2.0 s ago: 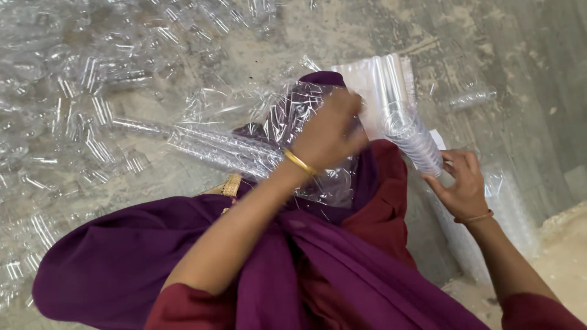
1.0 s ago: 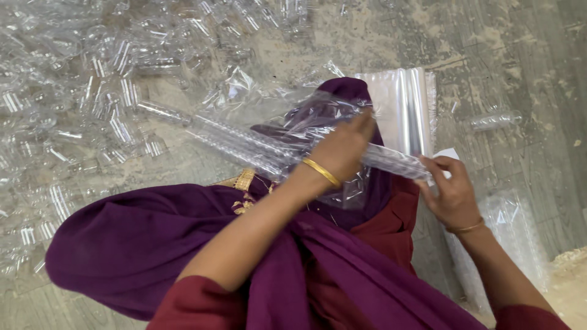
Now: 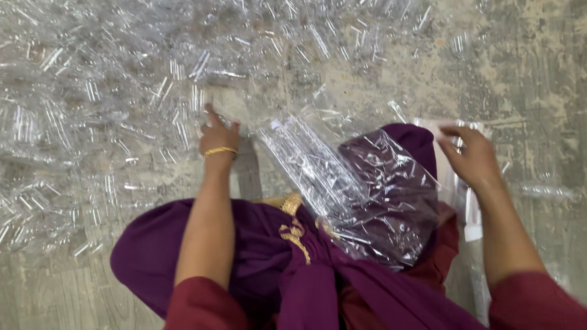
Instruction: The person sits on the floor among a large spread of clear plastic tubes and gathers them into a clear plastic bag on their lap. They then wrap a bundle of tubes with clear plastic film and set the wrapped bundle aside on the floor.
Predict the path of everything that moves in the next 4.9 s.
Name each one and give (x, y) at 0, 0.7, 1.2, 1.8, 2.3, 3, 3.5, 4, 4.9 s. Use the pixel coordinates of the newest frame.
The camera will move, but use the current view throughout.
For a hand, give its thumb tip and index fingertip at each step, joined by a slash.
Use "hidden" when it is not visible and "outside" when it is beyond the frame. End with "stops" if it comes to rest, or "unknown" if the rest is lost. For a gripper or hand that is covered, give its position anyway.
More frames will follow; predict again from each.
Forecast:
clear plastic bag: (347, 188) (347, 188) (347, 188) (347, 188) (347, 188) (347, 188) (347, 188) (347, 188) (335, 171)
row of clear plastic tubes: hidden hidden hidden (202, 79) (205, 85) (264, 96) (295, 100) (419, 97) (430, 221)
left hand: (234, 124)/(202, 105) (240, 109)/(232, 74) (260, 133)/(268, 102) (194, 111)/(179, 74) (190, 117)/(186, 82) (228, 132)/(229, 96) (254, 143)/(255, 107) (384, 152)/(378, 111) (422, 211)/(438, 190)
right hand: (440, 141)/(445, 129) (313, 86)/(308, 65) (307, 116)/(293, 105) (237, 95)/(219, 77) (271, 92)/(254, 63) (311, 35)/outside (355, 13)/outside (391, 154)/(401, 121) (456, 248)/(471, 224)

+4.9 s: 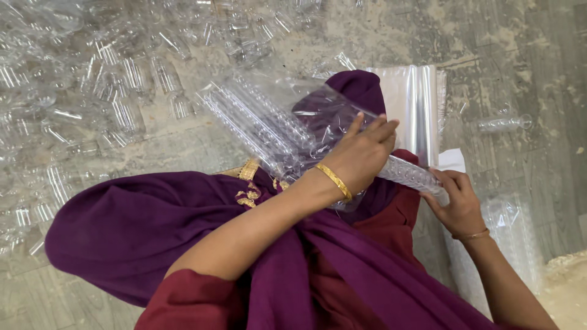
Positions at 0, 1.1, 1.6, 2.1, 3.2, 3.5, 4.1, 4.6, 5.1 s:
clear plastic bag: (293, 133) (315, 151) (308, 159) stops
row of clear plastic tubes: hidden hidden hidden hidden (156, 99) (148, 79) (166, 79) (171, 90) (168, 95)
left hand: (377, 157)/(391, 134) (221, 104)/(193, 72) (107, 1)/outside outside (160, 107)/(145, 91) (152, 93)/(141, 77) (170, 87)/(161, 73) (162, 111)/(152, 91) (175, 108)/(152, 85)
right hand: (421, 193)/(431, 166) (397, 150)/(389, 142) outside outside outside (271, 27)/outside (275, 43)/(272, 29) (227, 64)/(223, 44) (206, 92)/(196, 66)

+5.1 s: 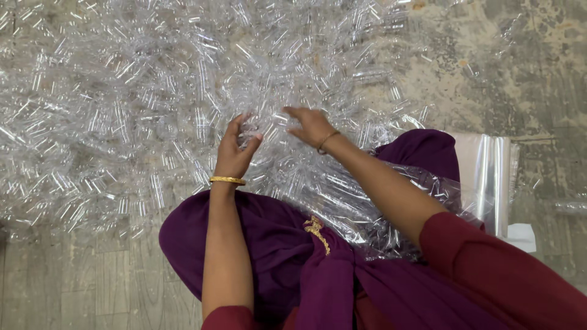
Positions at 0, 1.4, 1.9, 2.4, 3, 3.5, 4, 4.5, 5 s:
row of clear plastic tubes: (259, 124) (266, 116) (279, 111) (290, 111) (290, 102) (288, 101) (278, 100) (290, 104) (287, 98)
left hand: (262, 135)/(247, 114) (263, 141)/(250, 111) (267, 140)/(257, 111) (271, 142)/(265, 113) (262, 139)/(254, 110) (261, 138)/(254, 110) (252, 136)/(245, 108) (258, 140)/(255, 112) (258, 137)/(252, 110)
right hand: (286, 126)/(283, 104) (306, 108)/(307, 92) (311, 93)/(298, 67) (329, 103)/(322, 79) (343, 84)/(342, 77) (330, 70)/(325, 62) (323, 92)/(332, 76) (335, 78)/(331, 63) (344, 89)/(350, 67)

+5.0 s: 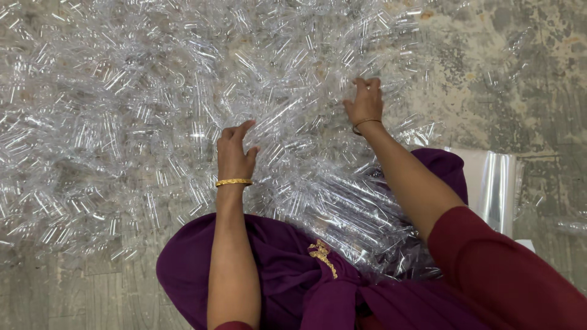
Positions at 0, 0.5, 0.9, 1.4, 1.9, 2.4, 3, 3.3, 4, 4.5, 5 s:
row of clear plastic tubes: (289, 110) (298, 105) (308, 105) (318, 107) (334, 95) (302, 77) (323, 82) (330, 86) (338, 106) (290, 78) (414, 123)
left hand: (258, 150)/(252, 122) (259, 149)/(252, 120) (259, 150)/(255, 121) (261, 151)/(257, 122) (286, 150)/(282, 119) (271, 133)/(286, 127) (283, 137)/(292, 127) (287, 142)/(292, 128) (291, 158)/(288, 130) (275, 144)/(263, 113) (409, 195)/(403, 177)
right hand: (346, 99)/(354, 76) (351, 90)/(346, 62) (364, 77)/(372, 55) (385, 70)/(395, 55) (403, 52)/(406, 41) (303, 170)/(300, 144) (310, 161)/(316, 128) (329, 141)/(337, 107) (387, 64)/(393, 53) (337, 118)/(355, 79) (436, 175)/(456, 144)

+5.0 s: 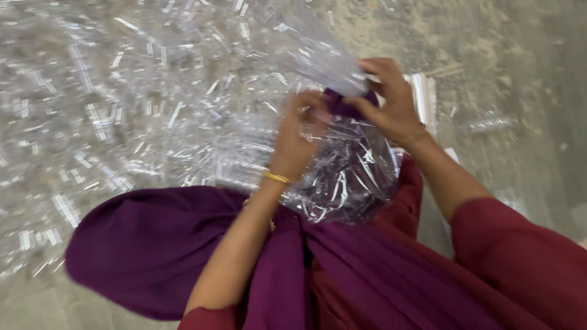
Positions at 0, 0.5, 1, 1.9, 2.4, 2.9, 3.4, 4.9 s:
clear plastic bag: (312, 165) (301, 162) (306, 157) (356, 159) (338, 149) (359, 149) (446, 290) (485, 249)
row of clear plastic tubes: (316, 53) (433, 178) (412, 169) hidden hidden hidden hidden hidden
left hand: (327, 125)/(319, 109) (372, 170)/(373, 150) (370, 134)/(371, 131) (507, 180)/(499, 171) (484, 138)/(479, 133) (370, 201)/(372, 193) (344, 311)/(329, 290) (354, 110)/(338, 105)
right hand: (350, 101)/(358, 65) (458, 186)/(471, 166) (443, 184)/(456, 166) (463, 187)/(497, 180) (436, 128)/(449, 114) unknown

